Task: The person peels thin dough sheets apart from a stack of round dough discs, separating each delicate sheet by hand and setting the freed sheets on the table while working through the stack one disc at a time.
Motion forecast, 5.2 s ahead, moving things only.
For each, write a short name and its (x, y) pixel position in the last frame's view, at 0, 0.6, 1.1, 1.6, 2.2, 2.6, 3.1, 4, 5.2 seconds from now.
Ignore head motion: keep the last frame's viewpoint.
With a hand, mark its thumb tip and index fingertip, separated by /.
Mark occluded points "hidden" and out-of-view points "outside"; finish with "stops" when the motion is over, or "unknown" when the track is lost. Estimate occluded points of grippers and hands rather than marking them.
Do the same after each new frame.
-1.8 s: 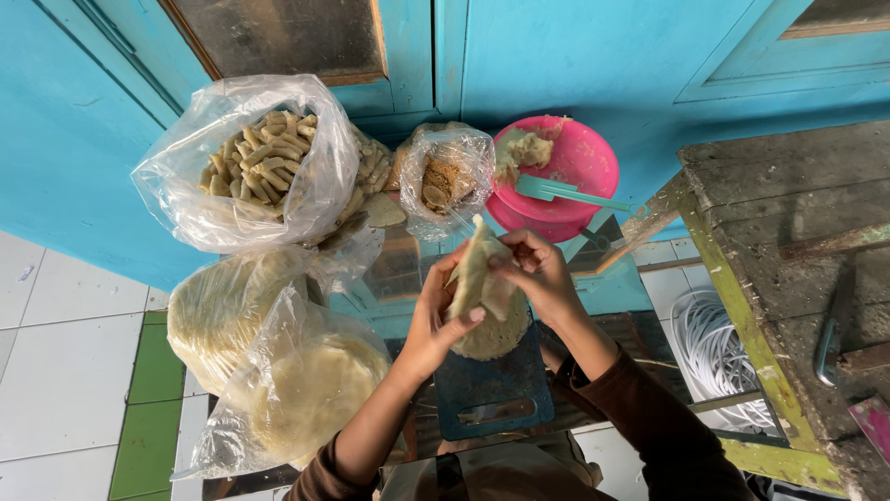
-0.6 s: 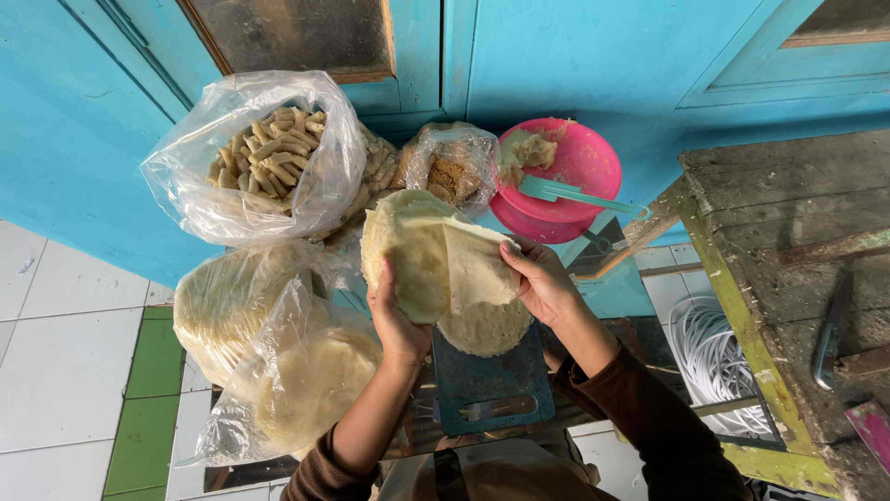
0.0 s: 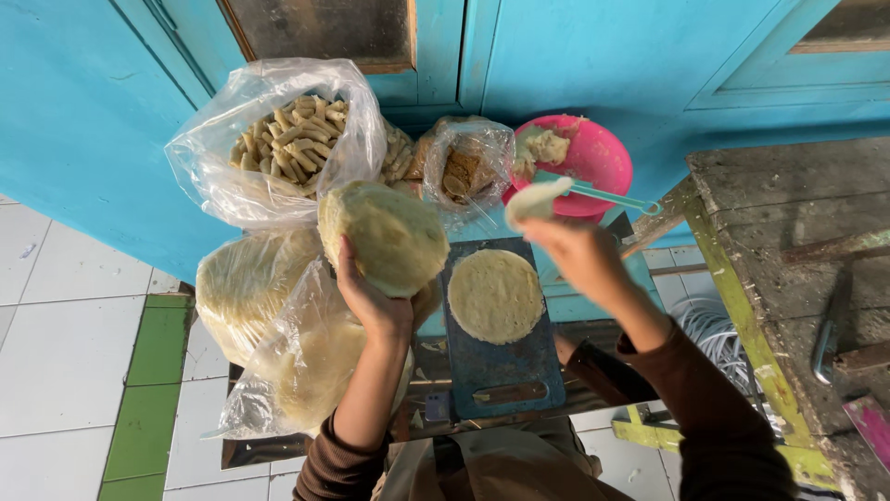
stack of round dough discs: (384, 237) (392, 235) (395, 236) (399, 235) (398, 236) (401, 237) (412, 238) (423, 241) (481, 256)
thin round dough sheet: (535, 203) (487, 288) (487, 293) (486, 297) (487, 294) (487, 295) (491, 294) (492, 294) (508, 329)
left hand: (341, 241)/(358, 219) (351, 238)/(364, 215) (354, 238)/(367, 216) (360, 236)/(372, 213) (358, 236)/(371, 214) (360, 236)/(373, 214) (375, 233)/(390, 214) (390, 236)/(402, 222) (439, 252)/(469, 240)
right hand: (539, 243)/(528, 228) (508, 329)/(485, 311) (485, 337)/(481, 318) (490, 247)/(487, 233) (493, 268)/(492, 262) (489, 283)/(483, 265) (516, 251)/(512, 242) (509, 261)/(513, 245) (516, 247)/(515, 242)

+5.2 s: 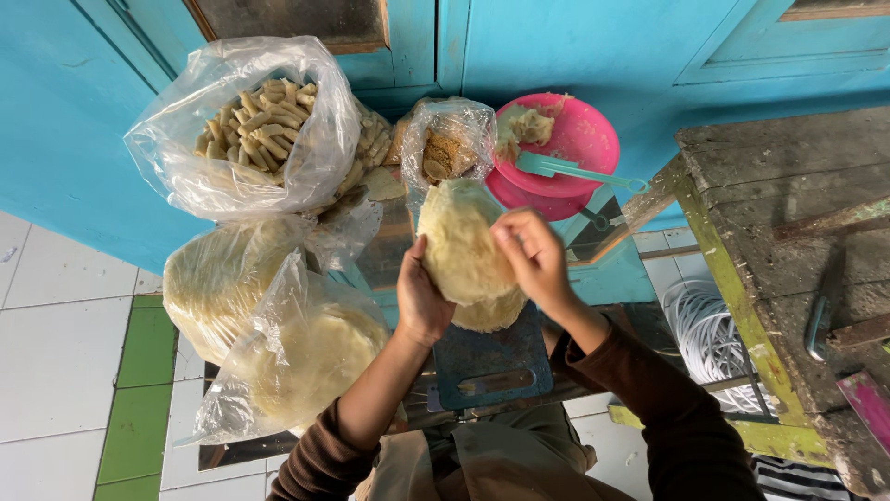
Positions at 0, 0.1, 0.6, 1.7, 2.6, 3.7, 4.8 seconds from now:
stack of round dough discs: (464, 242) (467, 248) (475, 250) (450, 239) (430, 235) (447, 253) (454, 255)
thin round dough sheet: hidden hidden hidden hidden (477, 233) (495, 232) (477, 258)
left hand: (420, 240)/(451, 226) (412, 237)/(444, 225) (413, 234)/(437, 221) (452, 251)/(451, 235) (407, 242)/(422, 222) (439, 242)/(437, 223) (480, 269)/(447, 219)
right hand: (498, 231)/(497, 226) (524, 206)/(523, 193) (505, 243)/(491, 213) (473, 263)/(485, 240) (513, 214)/(494, 216) (505, 220)/(498, 211) (474, 268)/(478, 259)

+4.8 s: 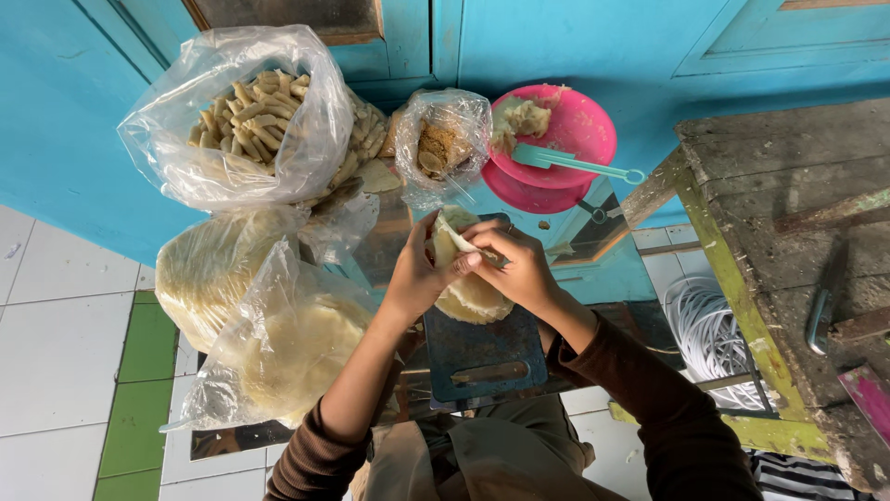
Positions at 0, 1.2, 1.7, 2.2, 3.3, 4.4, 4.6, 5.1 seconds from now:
stack of round dough discs: (448, 245) (459, 235) (461, 229) (421, 229) (381, 209) (411, 212) (421, 214) (432, 219)
thin round dough sheet: (470, 246) (489, 240) (479, 237) (502, 223) (400, 307) stops
left hand: (473, 258)/(441, 209) (464, 248)/(463, 227) (461, 255)/(457, 226) (393, 230)/(397, 211) (347, 224)/(347, 195) (334, 215)/(404, 185) (338, 219)/(414, 190) (350, 228)/(432, 201)
right hand: (467, 257)/(471, 248) (489, 231)/(501, 230) (476, 235)/(488, 222) (530, 183)/(523, 182) (485, 243)/(464, 228) (437, 245)/(435, 236) (427, 278)/(427, 259) (440, 252)/(442, 244)

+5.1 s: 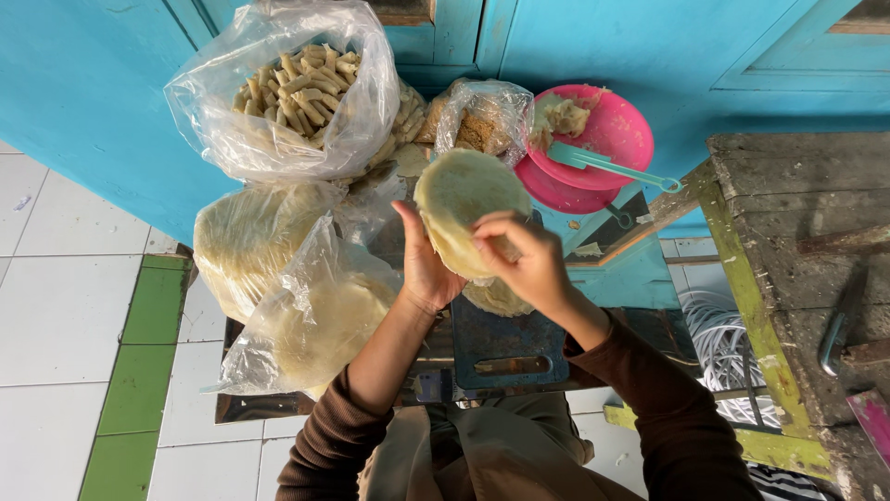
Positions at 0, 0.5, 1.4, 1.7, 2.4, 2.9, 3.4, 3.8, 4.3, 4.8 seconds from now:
stack of round dough discs: (471, 209) (483, 212) (471, 207) (493, 225) (480, 231) (502, 213) (472, 217) (475, 216) (434, 205) (417, 201)
thin round dough sheet: hidden hidden hidden hidden (509, 220) (512, 238) (504, 213) (507, 204) (507, 204) (560, 179)
left hand: (391, 210)/(470, 191) (485, 258)/(494, 220) (475, 241)/(479, 209) (489, 256)/(492, 222) (463, 217)/(486, 208) (481, 243)/(492, 199) (455, 212)/(472, 198) (458, 209)/(472, 193) (393, 210)/(402, 188) (365, 214)/(374, 198)
right hand: (477, 242)/(481, 234) (483, 242)/(485, 235) (515, 213)/(518, 180) (498, 227)/(510, 210) (513, 210)/(523, 188) (501, 227)/(511, 217) (505, 212)/(521, 203) (497, 207)/(508, 202) (530, 182)/(535, 196) (591, 159)/(589, 170)

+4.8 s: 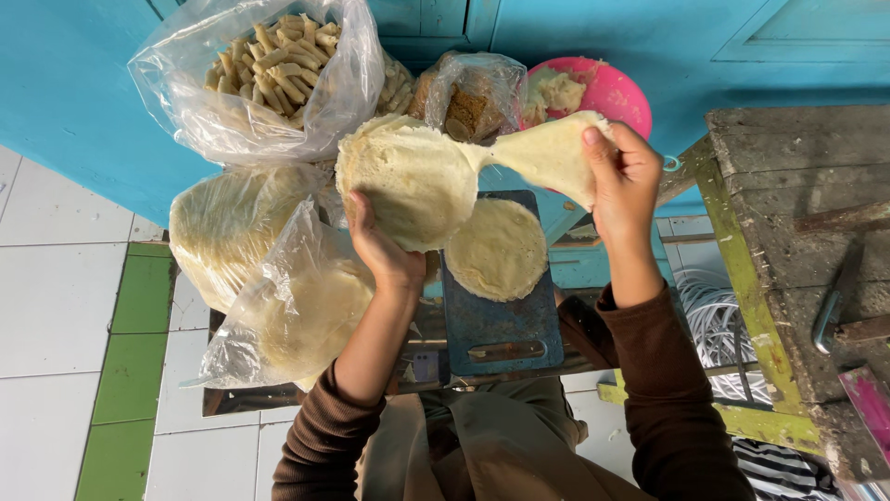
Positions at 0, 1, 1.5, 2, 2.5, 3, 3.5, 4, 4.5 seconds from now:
stack of round dough discs: (406, 182) (387, 180) (392, 182) (394, 183) (438, 188) (467, 220) (488, 265) (481, 260) (415, 188)
thin round dough sheet: (553, 156) (495, 251) (495, 248) (492, 254) (497, 277) stops
thin round dough sheet: hidden hidden hidden hidden hidden (478, 213) (539, 196) (563, 181) (606, 169)
left hand: (352, 196)/(361, 180) (335, 194)/(343, 173) (342, 195)/(346, 175) (342, 194)/(350, 175) (386, 178)/(416, 163) (419, 172)/(462, 176) (494, 241)/(497, 216) (484, 241)/(479, 216) (399, 176)/(396, 163)
right hand: (586, 134)/(584, 146) (485, 211)/(489, 206) (496, 221)/(508, 186) (469, 230)/(478, 214) (458, 252)/(460, 241) (498, 193)/(494, 191) (567, 139)/(557, 146) (610, 113)/(592, 117) (629, 125)/(622, 126)

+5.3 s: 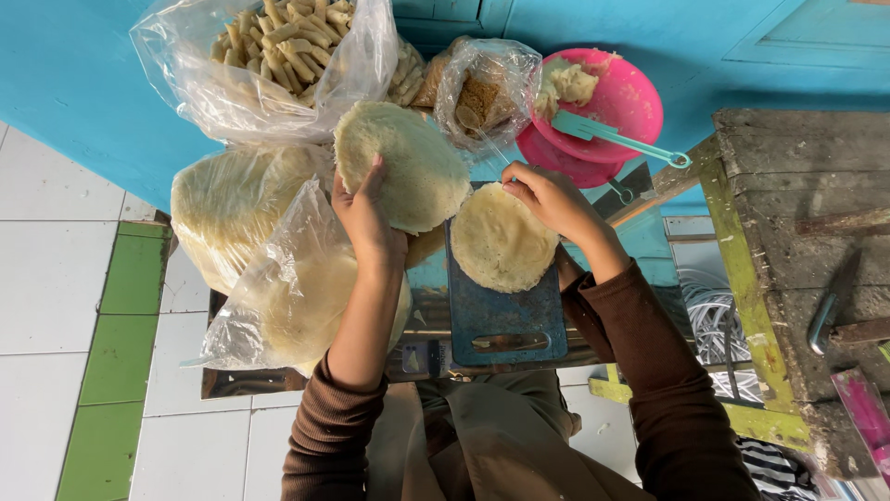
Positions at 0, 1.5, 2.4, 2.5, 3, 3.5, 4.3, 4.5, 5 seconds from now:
stack of round dough discs: (402, 166) (478, 191) (489, 190) (486, 191) (492, 181) (492, 178) (483, 181) (492, 186) (482, 185)
thin round dough sheet: (503, 238) (509, 270) stops
left hand: (379, 159)/(367, 145) (475, 201)/(445, 142) (490, 220)/(470, 140) (484, 214)/(467, 142) (494, 218)/(484, 149) (486, 217)/(485, 157) (483, 203)/(475, 167) (483, 215)/(486, 171) (476, 202)/(475, 165)
right hand: (500, 187)/(504, 178) (512, 187)/(506, 183) (505, 194)/(507, 186) (517, 183)/(517, 182) (490, 209)/(509, 184) (499, 201)/(519, 179) (496, 194)/(514, 189) (489, 196)/(499, 191) (508, 183)/(522, 181)

